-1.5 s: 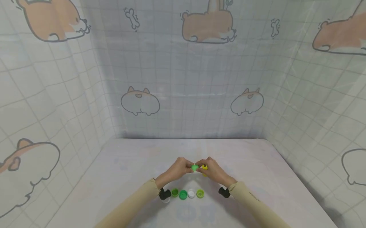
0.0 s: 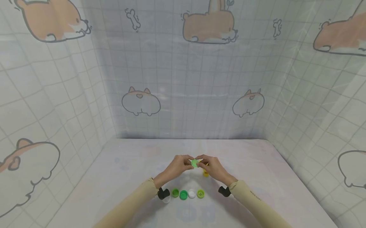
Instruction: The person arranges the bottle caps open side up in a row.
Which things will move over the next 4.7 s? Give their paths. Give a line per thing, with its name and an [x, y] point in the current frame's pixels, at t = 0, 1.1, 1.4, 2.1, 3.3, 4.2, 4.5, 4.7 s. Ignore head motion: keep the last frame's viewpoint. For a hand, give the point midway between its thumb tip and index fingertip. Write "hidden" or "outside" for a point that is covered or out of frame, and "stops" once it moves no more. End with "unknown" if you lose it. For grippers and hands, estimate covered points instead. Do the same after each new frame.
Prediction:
light green bottle cap: [194, 163] [195, 169] [195, 170] [199, 170] [213, 187] [211, 192] stops
left hand: [190, 165] [189, 172] [190, 173] [194, 174] [207, 192] [206, 197] stops
right hand: [191, 163] [191, 173] [192, 174] [196, 174] [209, 191] [208, 196] stops

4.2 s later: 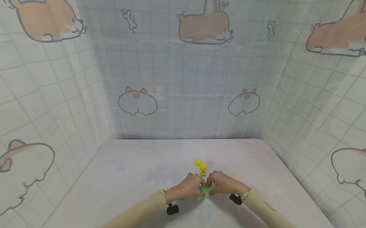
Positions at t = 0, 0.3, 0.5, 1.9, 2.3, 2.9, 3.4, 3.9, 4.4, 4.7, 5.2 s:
left hand: [201, 195] [200, 196] [200, 196] [198, 183] [195, 174] [195, 173] [196, 175] [197, 176] [197, 177] [197, 178] [194, 179]
right hand: [203, 194] [202, 195] [202, 195] [203, 181] [204, 172] [204, 171] [201, 174] [199, 176] [199, 177] [199, 177] [196, 179]

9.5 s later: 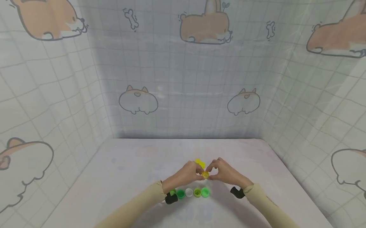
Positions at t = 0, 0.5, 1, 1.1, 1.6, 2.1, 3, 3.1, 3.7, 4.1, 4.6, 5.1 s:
orange-yellow bottle cap: [205, 175] [212, 183] [214, 189] [214, 190] [212, 191] stops
left hand: [200, 179] [206, 187] [208, 193] [208, 195] [206, 195] [209, 195] [194, 182] [193, 180] [191, 170] [193, 171] [195, 171] [195, 168]
right hand: [202, 178] [209, 186] [211, 192] [211, 193] [209, 193] [208, 193] [199, 183] [198, 180] [195, 170] [197, 169] stops

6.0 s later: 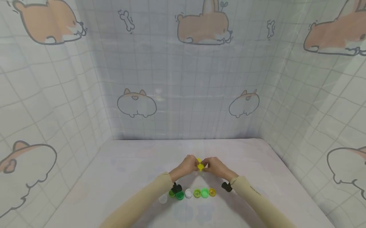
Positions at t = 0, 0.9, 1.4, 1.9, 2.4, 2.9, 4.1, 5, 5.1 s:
large yellow bottle cap: [201, 167] [198, 171] [196, 171] [196, 170] [197, 171] [197, 174] [216, 182] [222, 192] [222, 193]
left hand: [195, 170] [192, 174] [190, 173] [191, 172] [192, 175] [192, 179] [210, 187] [214, 198] [214, 198]
right hand: [197, 169] [194, 174] [192, 171] [193, 170] [194, 174] [193, 178] [213, 186] [219, 196] [219, 196]

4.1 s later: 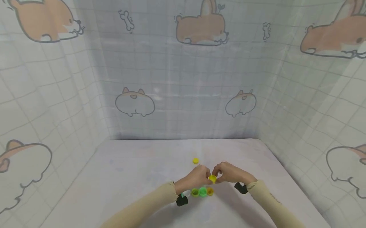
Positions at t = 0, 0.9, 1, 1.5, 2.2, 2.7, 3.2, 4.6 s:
large yellow bottle cap: [213, 179] [218, 189] stops
left hand: [207, 184] [211, 195] [211, 195] [212, 197] [201, 180] [192, 174] [187, 167] [189, 165]
right hand: [209, 182] [215, 193] [215, 193] [214, 194] [204, 179] [199, 174] [196, 168] [191, 164]

